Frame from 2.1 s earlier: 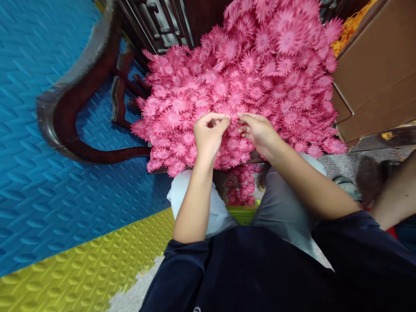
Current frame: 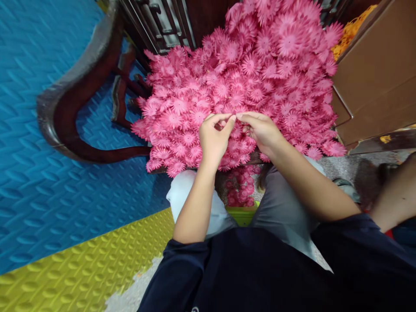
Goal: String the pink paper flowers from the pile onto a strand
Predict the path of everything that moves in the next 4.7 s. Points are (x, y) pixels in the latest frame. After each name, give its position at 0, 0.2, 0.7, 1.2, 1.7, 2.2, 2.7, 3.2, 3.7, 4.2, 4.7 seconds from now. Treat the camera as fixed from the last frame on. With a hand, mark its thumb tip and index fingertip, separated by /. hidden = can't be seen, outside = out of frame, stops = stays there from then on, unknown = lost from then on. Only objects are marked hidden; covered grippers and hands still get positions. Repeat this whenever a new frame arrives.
stack of pink paper flowers: (236, 117) (236, 117) (236, 115) (237, 114) (235, 115) (233, 117) (234, 113) (238, 109) (228, 111) (230, 105) (238, 110)
left hand: (235, 117)/(236, 118) (228, 118)/(233, 119) (230, 114)/(230, 117) (234, 115)/(232, 119) (229, 116)/(233, 118) (230, 118)/(234, 122) (219, 115)/(218, 124) (189, 102)/(188, 101) (215, 94)/(217, 105) (217, 107)/(221, 114) (234, 112)/(234, 112)
right hand: (238, 116)/(236, 117) (240, 115)/(237, 115) (241, 113)/(243, 117) (242, 112)/(244, 118) (239, 111)/(240, 117) (235, 118)/(236, 120) (243, 112)/(244, 116) (246, 111)/(246, 113) (238, 110)/(235, 113) (240, 107)/(239, 109) (242, 105)/(242, 105)

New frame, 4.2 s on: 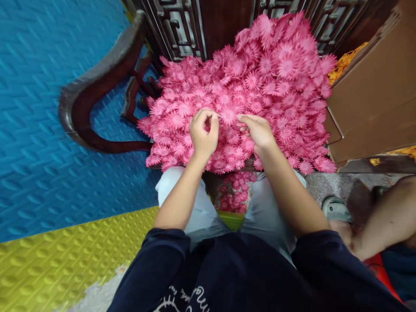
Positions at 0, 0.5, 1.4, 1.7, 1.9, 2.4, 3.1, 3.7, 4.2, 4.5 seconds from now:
stack of pink paper flowers: (229, 114) (236, 120) (234, 118) (233, 117) (234, 115) (256, 105) (237, 118) stops
left hand: (216, 115)/(219, 121) (231, 120)/(231, 121) (230, 118)/(232, 122) (231, 117)/(230, 124) (231, 115)/(228, 121) (214, 101)/(210, 121) (235, 117)/(234, 121) stops
right hand: (238, 117)/(237, 118) (239, 115)/(239, 116) (235, 118)/(235, 118) (234, 117)/(235, 118) (238, 111)/(239, 113) (261, 113)/(260, 110) (236, 116)/(237, 117) stops

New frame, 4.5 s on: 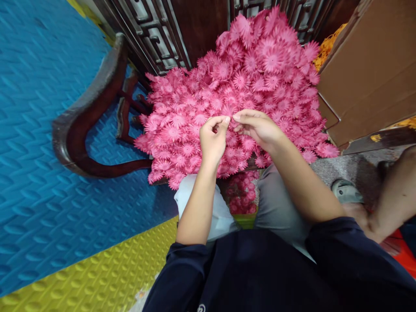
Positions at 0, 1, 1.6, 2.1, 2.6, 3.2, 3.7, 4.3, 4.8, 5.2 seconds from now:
stack of pink paper flowers: (231, 119) (226, 118) (230, 110) (232, 118) (232, 119) (230, 118) (234, 107) (232, 118) (232, 120) (229, 119)
left hand: (229, 117)/(231, 121) (215, 115)/(217, 123) (202, 111)/(197, 109) (230, 119)/(231, 119) (234, 119)/(231, 121) (225, 112)/(221, 123) unknown
right hand: (232, 118)/(234, 118) (227, 119)/(230, 118) (237, 115)/(239, 113) (231, 119)/(232, 119) (232, 119)/(231, 120) (230, 116)/(233, 119) (241, 107)/(242, 112) (231, 117)/(231, 121) (231, 120)/(231, 121) (229, 121)/(230, 120)

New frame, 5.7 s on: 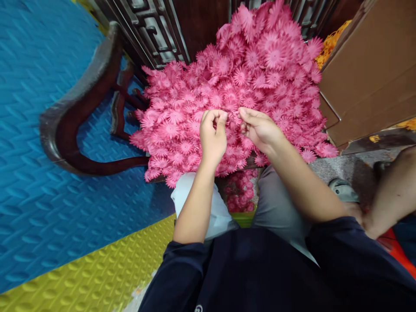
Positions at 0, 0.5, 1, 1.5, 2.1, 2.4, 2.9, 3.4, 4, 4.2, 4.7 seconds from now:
stack of pink paper flowers: (234, 114) (244, 101) (231, 114) (235, 117) (236, 117) (235, 119) stops
left hand: (226, 110)/(226, 120) (195, 102)/(197, 103) (204, 104)/(204, 107) (237, 117)/(234, 119) (238, 118)/(235, 119) (237, 118)/(234, 122) (237, 116)/(233, 123) (232, 117)/(230, 125) (237, 118)/(234, 121) (233, 117)/(235, 120) (226, 122)/(229, 120)
right hand: (235, 111)/(237, 111) (252, 104)/(250, 101) (236, 115)/(237, 114) (233, 117)/(235, 115) (236, 118)/(236, 119) (234, 119)/(237, 120) (235, 120)/(236, 119) (233, 120)/(233, 120) (235, 117)/(234, 117) (235, 116)/(234, 115) (231, 115)/(236, 117)

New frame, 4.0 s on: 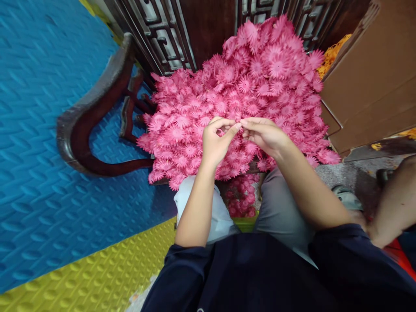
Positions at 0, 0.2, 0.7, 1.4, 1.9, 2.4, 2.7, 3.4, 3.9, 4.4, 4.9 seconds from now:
stack of pink paper flowers: (239, 123) (239, 122) (237, 124) (236, 123) (234, 125) (240, 126) (238, 124) (236, 122) (240, 120) (266, 109) (237, 120)
left hand: (242, 124)/(239, 127) (237, 123)/(239, 126) (231, 128)/(233, 126) (228, 117)/(226, 127) (220, 117)/(221, 129) (228, 122)/(228, 130) (230, 118)/(228, 128) (233, 118)/(230, 126) (233, 118)/(230, 125) (211, 123)/(212, 126) (206, 113)/(201, 111)
right hand: (240, 124)/(239, 123) (240, 122)/(239, 121) (236, 121)/(241, 123) (237, 117)/(240, 123) (238, 119)/(238, 127) (246, 118)/(245, 124) (240, 117)/(242, 125) (239, 119)/(238, 124) (246, 109)/(243, 122) (267, 110)/(263, 114) (242, 113)/(241, 119)

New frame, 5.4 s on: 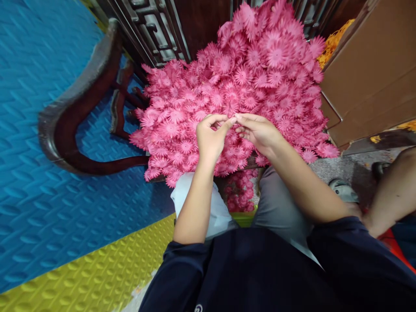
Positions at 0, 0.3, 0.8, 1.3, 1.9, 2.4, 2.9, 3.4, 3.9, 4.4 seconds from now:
left hand: (238, 117)/(230, 120) (237, 116)/(232, 121) (231, 117)/(235, 120) (231, 115)/(233, 122) (227, 113)/(228, 120) (225, 114)/(226, 122) (230, 115)/(231, 124) (238, 120)/(235, 118) (238, 123)/(238, 116) (237, 125)/(237, 126)
right hand: (234, 115)/(233, 117) (236, 109)/(235, 114) (244, 104)/(240, 112) (250, 105)/(244, 113) (228, 119)/(228, 122) (234, 117)/(234, 117) (239, 113)/(242, 120) (235, 113)/(235, 119) (238, 116)/(242, 124) (239, 119)/(239, 126)

